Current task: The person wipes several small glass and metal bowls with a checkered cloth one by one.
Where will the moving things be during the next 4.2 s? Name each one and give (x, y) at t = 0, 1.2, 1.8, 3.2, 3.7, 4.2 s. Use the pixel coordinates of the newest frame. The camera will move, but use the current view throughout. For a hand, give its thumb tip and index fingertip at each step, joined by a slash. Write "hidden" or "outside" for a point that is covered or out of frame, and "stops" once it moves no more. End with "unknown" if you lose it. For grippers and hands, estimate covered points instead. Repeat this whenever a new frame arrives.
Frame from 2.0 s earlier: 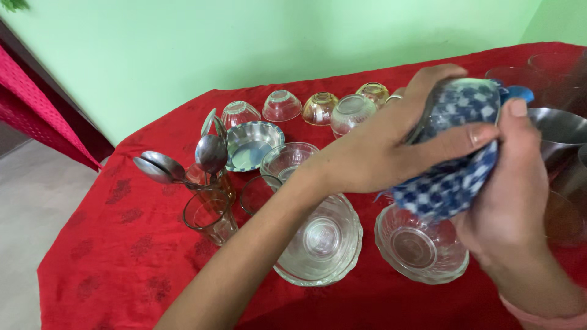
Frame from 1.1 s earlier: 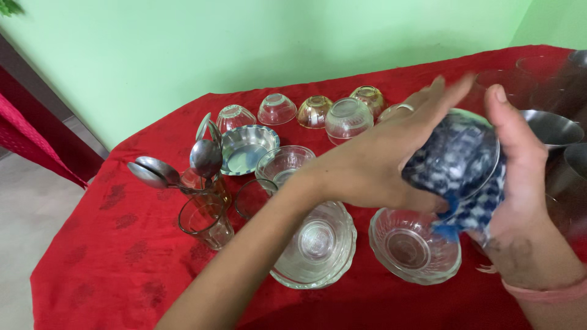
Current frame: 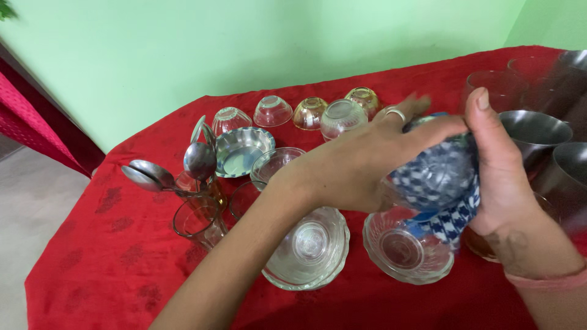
blue and white checkered cloth: (442, 188) (436, 120) (436, 138) (447, 148) (444, 166) (445, 165)
small clear glass bowl: hidden hidden hidden (352, 119) (396, 112) (403, 120)
left hand: (412, 212)/(470, 124) (401, 155)/(375, 66) (393, 194)/(400, 98) (368, 139)/(346, 103) (398, 133)/(388, 98) (405, 141)/(395, 110)
right hand: (487, 91)/(427, 122) (475, 128)/(468, 106) (457, 102)/(440, 88) (475, 104)/(454, 101) (457, 116)/(448, 123) (462, 119)/(455, 128)

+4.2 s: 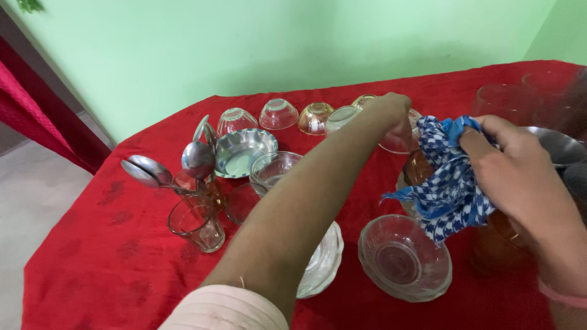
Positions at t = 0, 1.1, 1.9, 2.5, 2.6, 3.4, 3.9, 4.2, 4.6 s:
blue and white checkered cloth: (447, 179) (492, 142) (455, 165) (543, 117) (535, 118) (490, 103) (445, 109) (453, 103) (454, 109)
amber glass bowl: (418, 169) (418, 169) (423, 173) (427, 162) (438, 161) (449, 157) (400, 123) (413, 148) (403, 140)
left hand: (409, 150)/(401, 118) (418, 138)/(427, 131) (402, 197)/(409, 179) (450, 126)/(444, 148) (458, 111)/(449, 125) (447, 119)/(454, 123) (387, 98)/(409, 97) (412, 106)/(432, 113) (398, 90)/(412, 99)
right hand: (467, 133)/(460, 141) (558, 95)/(542, 96) (480, 121)/(476, 115) outside/(557, 103) outside/(565, 98) (522, 98)/(493, 98) (445, 140)/(451, 102) (457, 133)/(459, 97) (460, 143)/(458, 108)

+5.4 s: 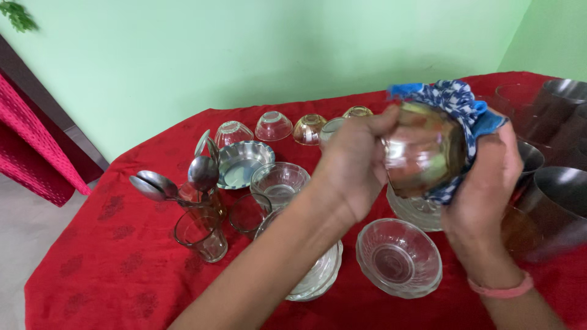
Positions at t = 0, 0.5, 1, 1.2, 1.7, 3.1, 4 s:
blue and white checkered cloth: (460, 115) (441, 122) (470, 102) (485, 106) (481, 137) (422, 115) (421, 147)
amber glass bowl: (422, 149) (391, 128) (435, 149) (446, 136) (418, 139) (396, 138) (417, 125)
left hand: (390, 110)/(420, 119) (362, 112)/(395, 107) (416, 113)/(446, 129) (406, 102)/(438, 127) (385, 96)/(421, 125) (392, 97)/(405, 109) (438, 110)/(402, 104)
right hand: (487, 125)/(468, 107) (422, 159)/(436, 122) (490, 118)/(474, 106) (509, 112)/(468, 108) (512, 143)/(498, 146) (405, 168)/(397, 146) (418, 168)/(418, 109)

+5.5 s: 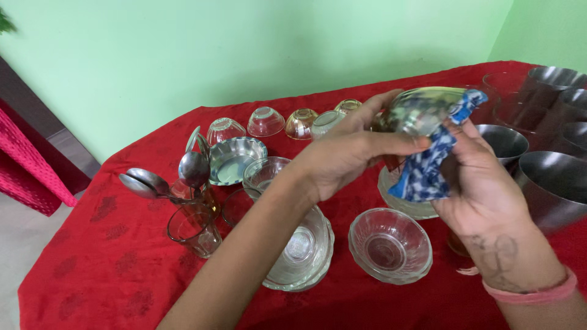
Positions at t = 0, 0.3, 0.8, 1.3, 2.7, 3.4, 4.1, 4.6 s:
blue and white checkered cloth: (429, 156) (415, 158) (438, 139) (440, 176) (478, 107) (449, 109) (460, 105) (442, 108)
amber glass bowl: (422, 115) (413, 117) (413, 115) (426, 120) (397, 110) (419, 150) (440, 136) (415, 105)
left hand: (430, 147)/(403, 95) (408, 94)/(401, 108) (429, 115)/(402, 142) (432, 161)/(428, 75) (390, 102)/(394, 79) (418, 126)/(438, 128) (433, 153)/(454, 147) (415, 133)/(431, 124)
right hand: (445, 116)/(436, 105) (401, 143)/(413, 117) (419, 136)/(440, 113) (441, 114)/(410, 117) (484, 118)/(509, 87) (476, 104)/(452, 99) (482, 98)/(465, 95) (421, 136)/(432, 106)

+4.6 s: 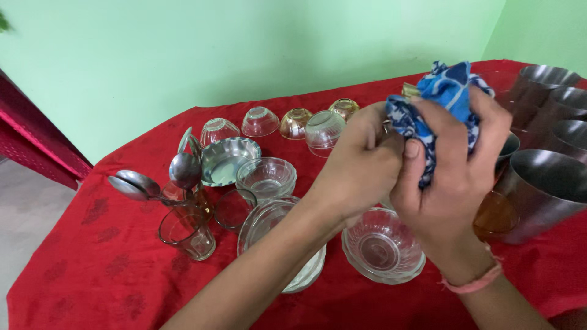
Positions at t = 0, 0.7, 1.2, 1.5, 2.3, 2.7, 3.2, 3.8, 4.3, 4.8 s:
blue and white checkered cloth: (438, 108) (481, 90) (468, 105) (475, 101) (471, 111) (444, 115) (464, 157) (483, 138) (434, 127) (398, 156)
amber glass bowl: hidden hidden hidden hidden (446, 152) (405, 171) (488, 137) (445, 122) (378, 123) (360, 118)
left hand: (411, 134)/(427, 124) (463, 146)/(468, 134) (453, 157)/(471, 135) (436, 138)/(462, 125) (436, 156)/(459, 119) (417, 166)/(439, 147) (441, 181)/(467, 142) (406, 125)/(400, 113) (408, 100)/(403, 126) (370, 80)/(395, 142)
right hand: (417, 137)/(428, 106) (502, 118)/(480, 103) (507, 93)/(473, 90) (494, 113)/(478, 99) (495, 94)/(465, 103) (439, 126)/(445, 101) (487, 106)/(447, 120) (524, 99)/(483, 97) (442, 120)/(442, 117) (370, 170)/(386, 138)

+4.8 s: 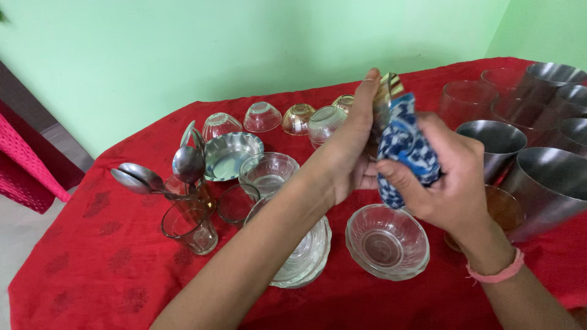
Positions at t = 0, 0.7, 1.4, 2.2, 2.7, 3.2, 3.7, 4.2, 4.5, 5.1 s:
blue and white checkered cloth: (405, 151) (423, 129) (426, 135) (444, 122) (460, 119) (460, 119) (511, 96) (427, 116) (466, 111) (481, 117)
amber glass bowl: hidden (359, 76) (347, 167) (337, 174) stops
ribbed clear glass bowl: (415, 183) (415, 183) (415, 183) (415, 183) (433, 184) (428, 186) (402, 101) (388, 108) (410, 107) (429, 110)
left hand: (379, 74)/(402, 138) (380, 77)/(347, 75) (352, 191)/(350, 149) (373, 183)/(375, 132) (392, 216)/(412, 203) (415, 190)/(417, 189) (384, 64)/(408, 80) (392, 106)/(417, 99) (443, 119)/(437, 160) (435, 123)/(443, 151)
right hand: (378, 165)/(393, 133) (403, 143)/(415, 117) (406, 142)/(420, 116) (423, 120)/(443, 101) (441, 110)/(456, 104) (443, 109)/(458, 100) (554, 79)/(537, 66) (411, 121)/(423, 96) (478, 100)/(460, 95) (455, 133)/(476, 105)

